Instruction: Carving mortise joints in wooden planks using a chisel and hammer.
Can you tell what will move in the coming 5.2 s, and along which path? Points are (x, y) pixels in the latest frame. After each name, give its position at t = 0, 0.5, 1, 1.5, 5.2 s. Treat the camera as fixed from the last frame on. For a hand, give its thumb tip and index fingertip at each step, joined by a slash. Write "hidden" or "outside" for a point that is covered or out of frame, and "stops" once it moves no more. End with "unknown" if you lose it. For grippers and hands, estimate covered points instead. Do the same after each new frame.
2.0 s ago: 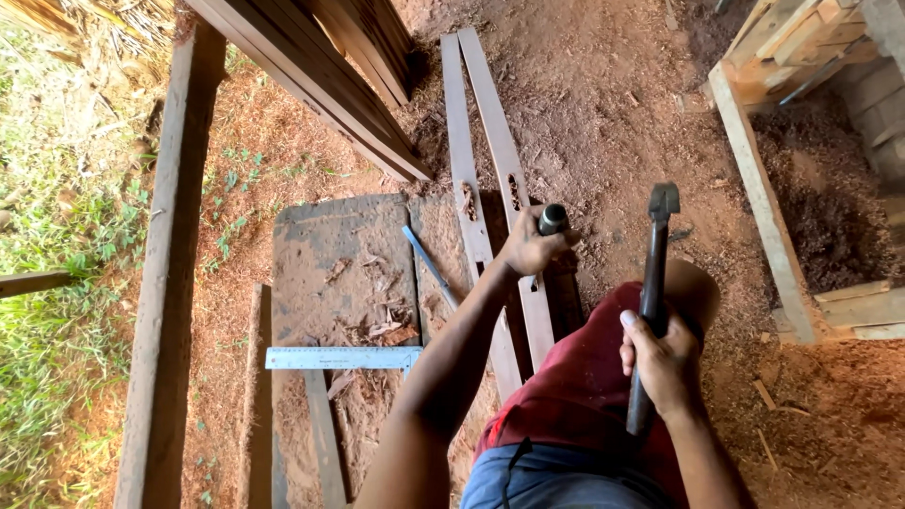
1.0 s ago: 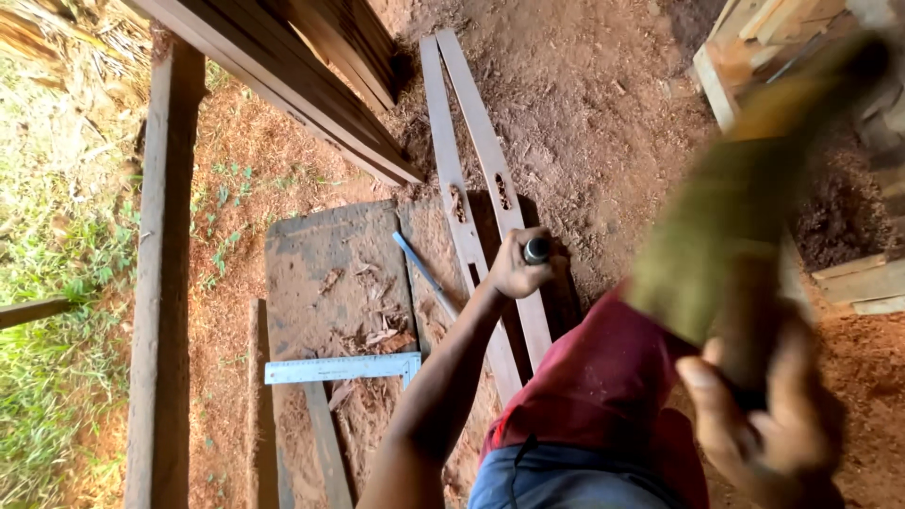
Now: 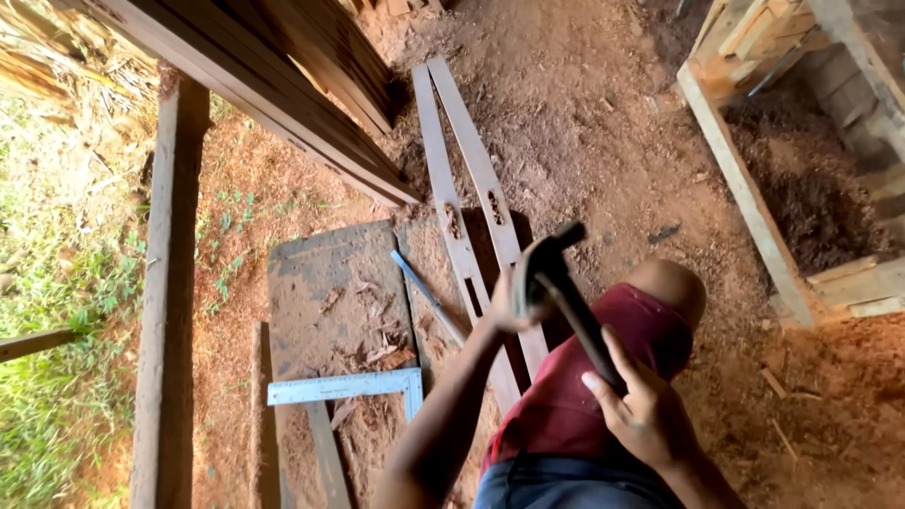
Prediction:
claw hammer: (575, 311) (636, 317) (625, 317) (628, 318) hidden
left hand: (552, 313)/(554, 271) (554, 226)/(545, 224) (557, 248)/(556, 248) (564, 260)/(558, 263) (563, 266)/(555, 262)
right hand: (593, 384)/(607, 334) (622, 365)/(651, 320) (612, 367)/(635, 320) (615, 367)/(638, 321) unknown

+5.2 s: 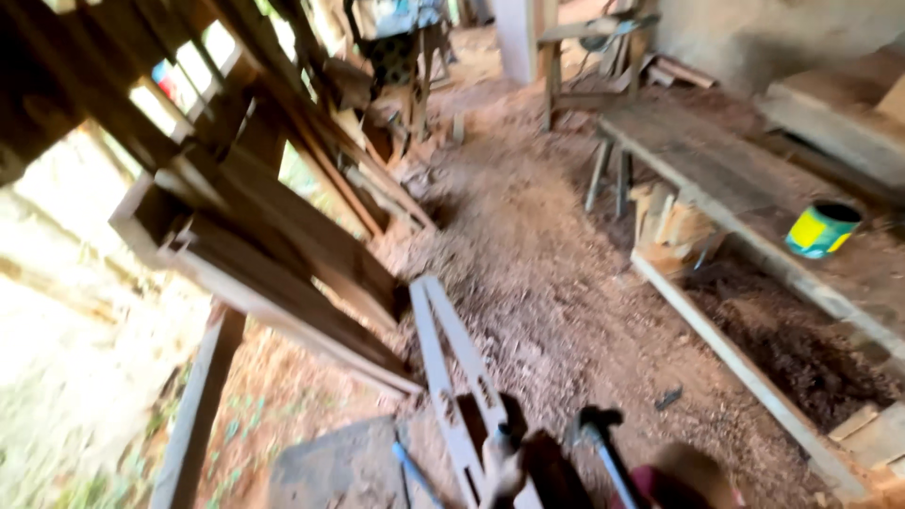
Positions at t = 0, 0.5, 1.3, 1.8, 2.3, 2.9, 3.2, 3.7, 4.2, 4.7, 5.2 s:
claw hammer: hidden hidden (626, 508) (620, 508) outside (628, 505) (628, 506) (628, 505) (627, 506) (626, 505) (601, 464)
wide chisel with dark handle: (506, 445) (469, 443) (455, 450) (475, 451) (484, 460) (482, 455) (485, 456) (481, 462) (483, 462) (485, 461) (491, 451)
left hand: (548, 449)/(541, 446) (487, 427)/(480, 422) (457, 448)/(455, 424) (479, 446)/(485, 451) (504, 460)/(500, 464) (508, 448)/(501, 455) (509, 449)/(499, 456) (508, 456)/(500, 457) (509, 455)/(501, 459) (512, 456)/(506, 458) (516, 456)/(511, 449)

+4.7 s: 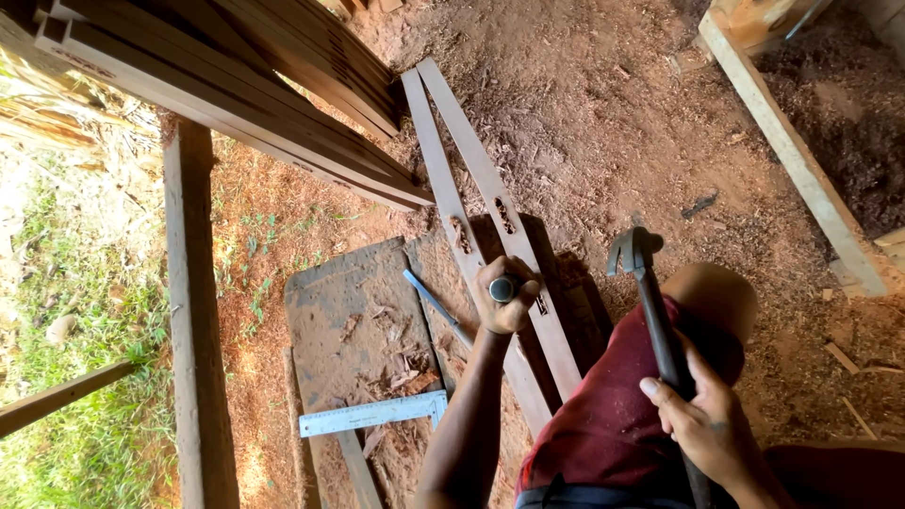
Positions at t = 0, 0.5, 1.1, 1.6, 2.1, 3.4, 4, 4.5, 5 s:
claw hammer: (660, 332) (652, 308) (631, 300) (640, 318) (643, 313) (562, 311) (564, 323) (703, 349) (676, 336)
wide chisel with dark handle: (506, 291) (512, 278) (512, 263) (488, 277) (498, 279) hidden hidden (473, 299) (501, 311)
left hand: (538, 286)/(530, 286) (540, 283)/(534, 275) (531, 272)/(530, 251) (507, 255)/(501, 261) (519, 262)/(515, 271) (547, 262)/(538, 251) (529, 297)/(533, 280) (491, 280)/(496, 286) (528, 296)/(526, 303)
right hand: (648, 389)/(657, 327) (661, 405)/(692, 343) (638, 390)/(661, 334) (652, 371)/(661, 313) (650, 371)/(662, 312) (616, 376)/(603, 314) (613, 382)/(609, 326) (682, 389)/(689, 351) (665, 372)/(681, 329)

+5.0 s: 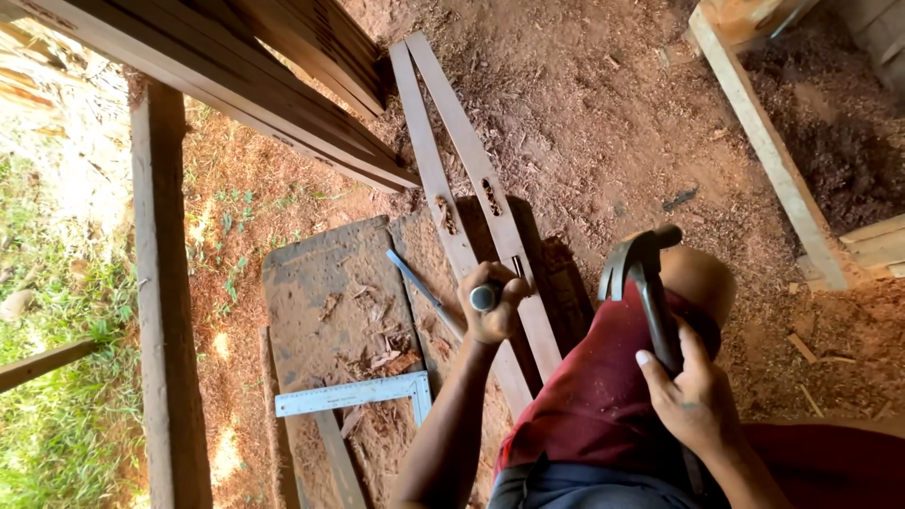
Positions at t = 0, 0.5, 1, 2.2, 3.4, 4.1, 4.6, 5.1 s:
claw hammer: (660, 325) (660, 327) (660, 323) (656, 321) (616, 306) (640, 316) (635, 315) (544, 293)
wide chisel with dark handle: (491, 296) (492, 294) (498, 297) (501, 273) (462, 295) (491, 247) (497, 259) (501, 251)
left hand: (519, 281)/(516, 288) (521, 279)/(513, 289) (529, 279)/(516, 293) (530, 264)/(522, 270) (474, 275)/(474, 270) (521, 235)/(512, 247) (526, 246)/(516, 258) (524, 252)/(516, 240)
right hand: (648, 360)/(665, 319) (647, 362)/(663, 320) (646, 361)/(663, 317) (643, 355)/(661, 307) (629, 360)/(632, 309) (637, 358)/(653, 302) (633, 356)/(646, 301) (587, 355)/(575, 293)

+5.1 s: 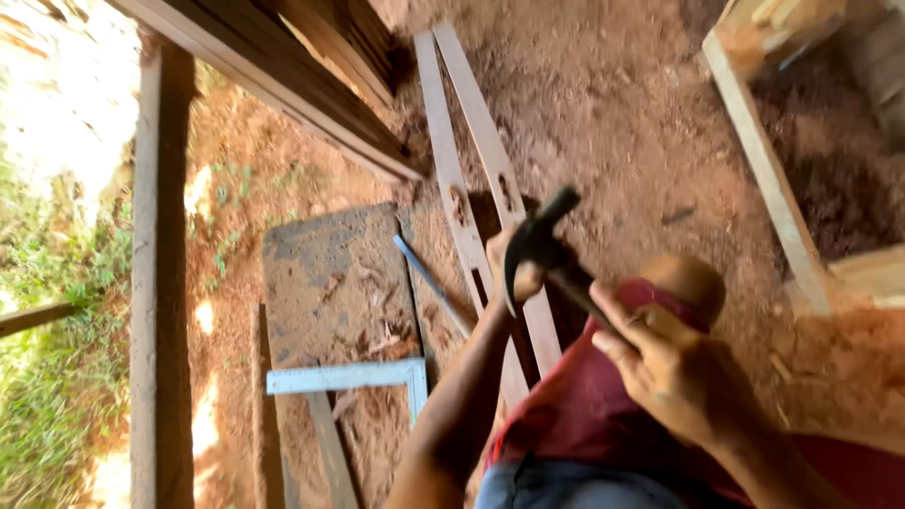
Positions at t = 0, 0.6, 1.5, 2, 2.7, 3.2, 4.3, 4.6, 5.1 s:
claw hammer: (571, 283) (617, 279) (643, 307) (636, 306) (666, 300) (671, 290) (652, 318) stops
wide chisel with dark handle: (522, 245) (525, 238) (503, 271) (519, 281) (516, 266) (522, 255) (517, 253) (518, 255) (529, 255)
left hand: (545, 248)/(537, 236) (541, 234)/(549, 225) (530, 255)/(520, 262) (547, 270)/(533, 274) (543, 261)/(535, 261) (545, 244)/(537, 251) (540, 241)/(531, 246) (540, 240)/(530, 246) (555, 253)/(545, 259)
right hand: (609, 346)/(604, 284) (616, 337)/(634, 283) (641, 347)/(655, 296) (633, 348)/(646, 297) (661, 369)/(700, 317) (663, 345)/(688, 288) (642, 345)/(660, 295) stops

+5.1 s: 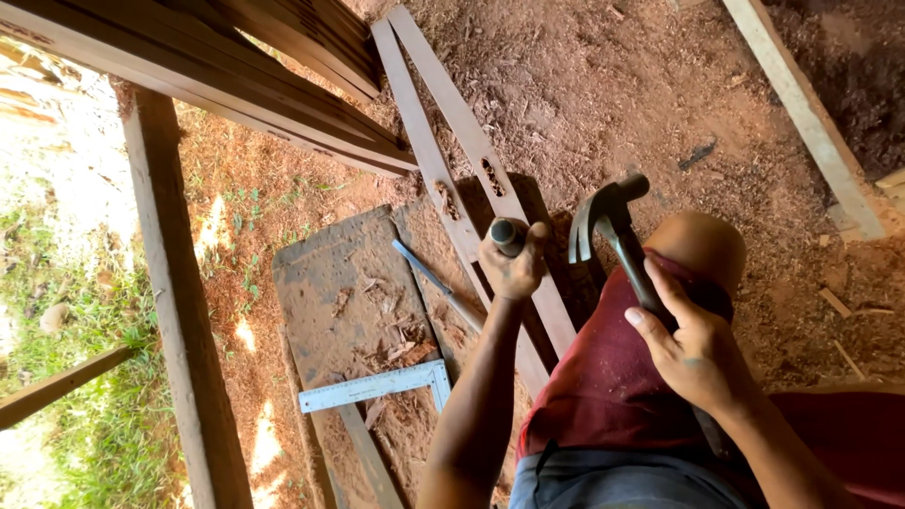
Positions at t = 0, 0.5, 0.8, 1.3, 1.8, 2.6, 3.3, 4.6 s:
claw hammer: (645, 287) (579, 305) (650, 318) (630, 288) (623, 290) (629, 293) (639, 290) (669, 287)
wide chisel with dark handle: (511, 239) (525, 258) (534, 269) (504, 363) (440, 326) (424, 323) stops
narrow chisel with wooden handle: (440, 286) (440, 286) (440, 286) (440, 286) (440, 286) (440, 286) (489, 255) (571, 220)
left hand: (538, 232)/(531, 238) (564, 252)/(555, 248) (563, 262)/(551, 263) (492, 324)/(487, 317) (460, 346)/(474, 332) (437, 311)/(451, 303) (484, 227)/(477, 225) (609, 217)/(599, 212)
right hand: (634, 318)/(648, 259) (610, 350)/(601, 292) (645, 385)/(669, 322) (637, 330)/(643, 274) (626, 328)/(633, 271) (627, 330)/(634, 268) (635, 328)/(640, 263) (655, 312)/(663, 253)

